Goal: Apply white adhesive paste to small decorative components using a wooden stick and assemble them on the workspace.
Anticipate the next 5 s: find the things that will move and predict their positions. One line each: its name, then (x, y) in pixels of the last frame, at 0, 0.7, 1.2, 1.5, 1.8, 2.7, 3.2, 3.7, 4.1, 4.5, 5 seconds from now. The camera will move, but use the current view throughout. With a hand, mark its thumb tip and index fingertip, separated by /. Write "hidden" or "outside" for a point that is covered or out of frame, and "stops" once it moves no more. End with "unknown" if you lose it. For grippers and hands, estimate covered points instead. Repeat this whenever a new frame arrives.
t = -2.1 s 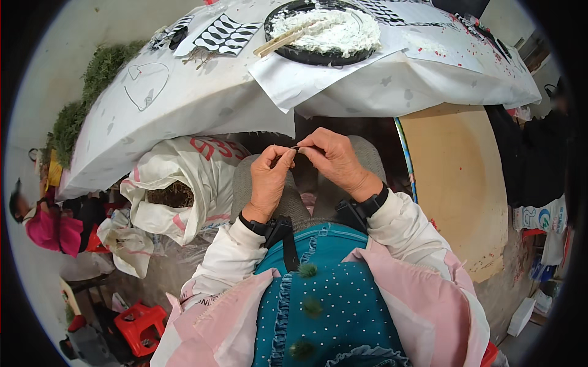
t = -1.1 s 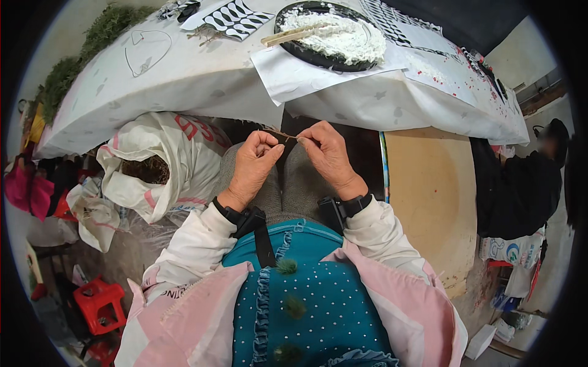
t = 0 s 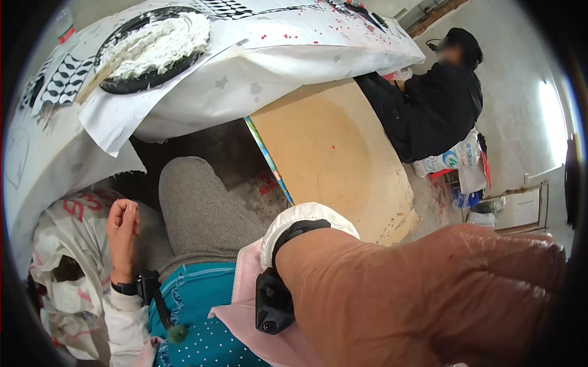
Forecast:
small branched brown twig: hidden hidden hidden hidden hidden hidden hidden hidden (137, 178) (144, 179) (132, 195)
left hand: (130, 202)/(134, 208) (132, 200)/(137, 205) (135, 201)/(139, 205) (135, 201)/(138, 205) (135, 199)/(140, 202) (141, 204)/(147, 208) (142, 207)/(147, 210) (147, 203)/(151, 207) (136, 197)/(140, 201) (142, 190)/(146, 195) (136, 188)/(138, 198)
right hand: (408, 124)/(396, 132) (441, 167)/(424, 186) (437, 206)/(414, 232) (427, 215)/(403, 240) (426, 229)/(399, 255) (490, 147)/(484, 161) (233, 109)/(227, 121) (208, 137)/(204, 146) (158, 175)/(161, 179) (158, 175)/(160, 178) (148, 185)/(150, 188)

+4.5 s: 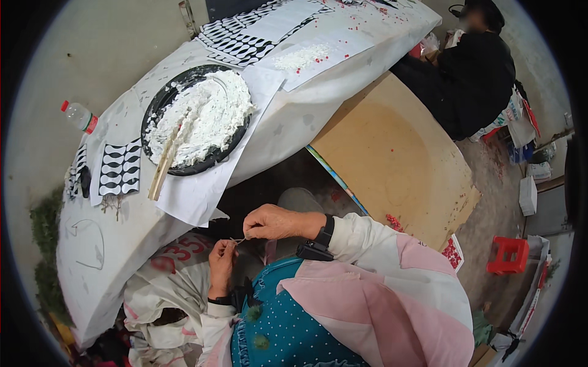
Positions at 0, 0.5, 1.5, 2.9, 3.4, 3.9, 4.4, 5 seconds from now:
small branched brown twig: (236, 241) (227, 255) (205, 124) (224, 85) (215, 82) (205, 78) (199, 96) (198, 106)
flat wooden paste stick: (167, 162) (167, 162) (167, 162) (138, 123) (147, 122) (140, 135) stops
left hand: (231, 243)/(236, 245) (224, 241)/(227, 247) (147, 206)/(161, 217) (113, 154)/(120, 167) (121, 146)/(125, 157) (107, 191)/(116, 185) (124, 213)/(130, 207) (129, 224)/(133, 216)
right hand: (248, 235)/(249, 236) (240, 243)/(241, 244) (225, 127)/(223, 132) (238, 85)/(240, 85) (213, 118)/(216, 118) (216, 71)/(217, 72) (215, 95)/(214, 97) (206, 96)/(207, 99)

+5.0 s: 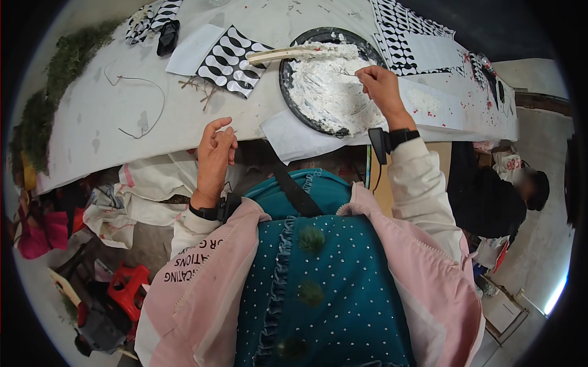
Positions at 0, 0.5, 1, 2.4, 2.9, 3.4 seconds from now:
small branched brown twig: (347, 73) (348, 76) (348, 63) (346, 83) (345, 93) (350, 99)
right hand: (361, 76)/(359, 77) (361, 75)/(361, 75) (368, 69)/(365, 68) (362, 82)/(363, 82) (361, 91)/(364, 89) (362, 98)/(363, 97)

